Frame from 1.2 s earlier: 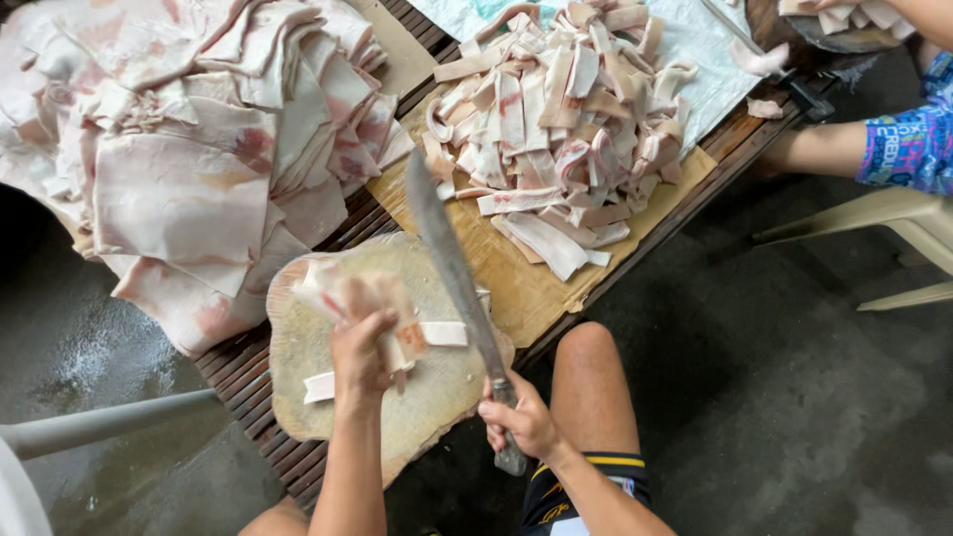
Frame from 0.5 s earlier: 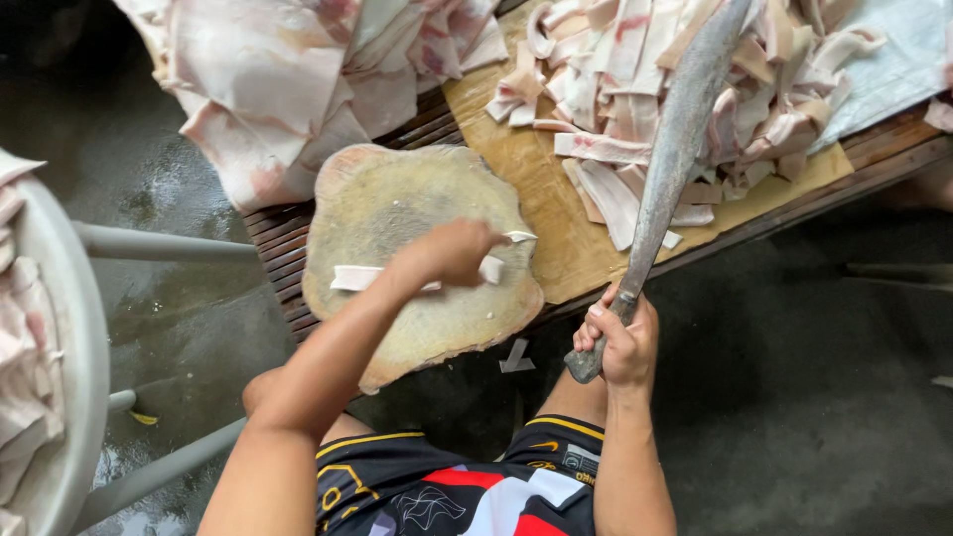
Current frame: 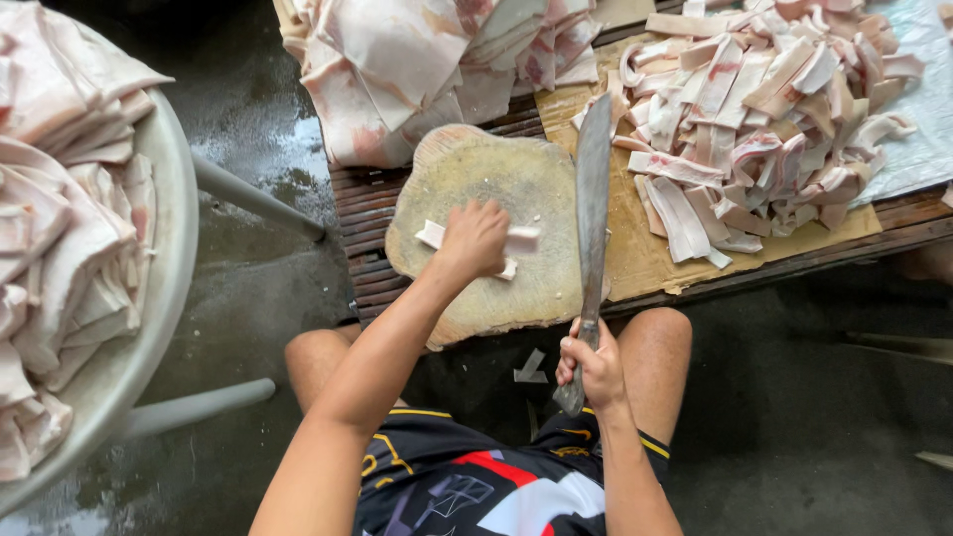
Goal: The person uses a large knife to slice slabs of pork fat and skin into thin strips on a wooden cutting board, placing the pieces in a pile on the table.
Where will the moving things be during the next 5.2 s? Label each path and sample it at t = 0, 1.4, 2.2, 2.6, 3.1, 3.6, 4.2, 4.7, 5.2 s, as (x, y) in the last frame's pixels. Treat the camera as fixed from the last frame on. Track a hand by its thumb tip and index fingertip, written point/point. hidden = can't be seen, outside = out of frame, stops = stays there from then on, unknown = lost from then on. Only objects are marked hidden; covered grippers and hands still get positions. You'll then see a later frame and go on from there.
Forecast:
large knife: (591, 246) (814, 180) (593, 214) (591, 208) (640, 228) (644, 207) (519, 249) (810, 217) (526, 259)
square slab of pork skin: (390, 45) (390, 45) (413, 55) (424, 34) (564, 82) (488, 252) (505, 256) (507, 247) (515, 247)
left hand: (492, 253)/(498, 228) (676, 73)/(677, 58) (378, 49)/(357, 54) (414, 56)/(403, 50) (518, 74)/(515, 71) (435, 268)/(434, 258) (448, 255)/(453, 252) (444, 251)/(446, 245) (457, 221)/(457, 220)
right hand: (567, 340)/(574, 332) (718, 271)/(733, 265) (581, 293)/(583, 289) (572, 285)/(577, 279) (606, 307)/(613, 303) (608, 299)/(616, 297) (535, 339)/(548, 314) (660, 408)/(718, 379) (543, 347)/(547, 310)

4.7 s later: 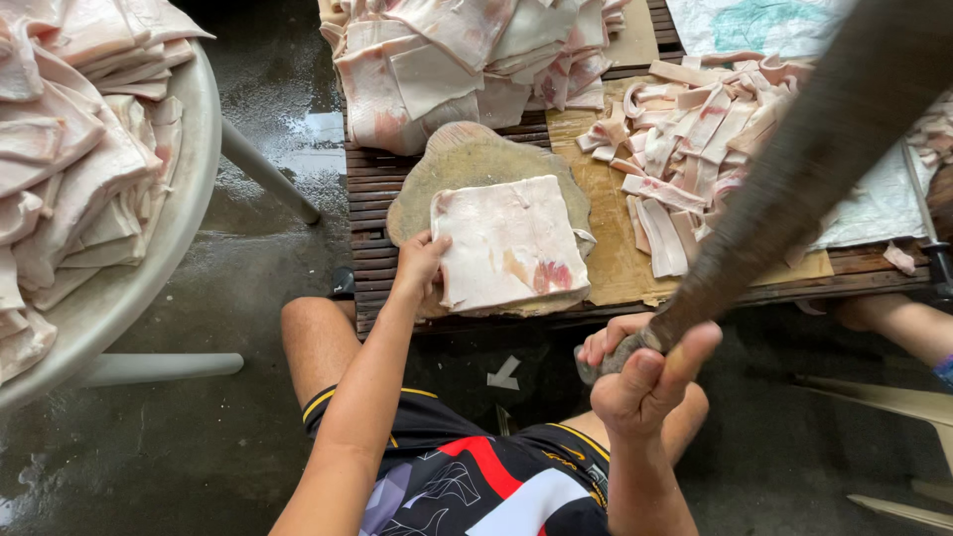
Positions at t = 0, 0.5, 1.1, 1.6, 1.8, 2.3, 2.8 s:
large knife: (774, 201) (524, 251) (519, 234) (582, 203) (513, 258) (538, 250) (507, 234)
square slab of pork skin: (506, 241) (512, 244) (530, 297) (464, 236) (460, 243) (466, 256) (464, 250)
left hand: (448, 235)/(450, 231) (462, 211)/(462, 212) (520, 316)/(543, 297) (421, 217)/(420, 207) (417, 213)/(415, 205) (456, 224)/(452, 221) (440, 255)/(437, 240)
right hand: (637, 363)/(690, 333) (529, 334)/(537, 300) (517, 321)/(510, 320) (559, 342)/(584, 314) (524, 351)/(528, 317) (552, 323)/(560, 291) (518, 337)/(524, 303)

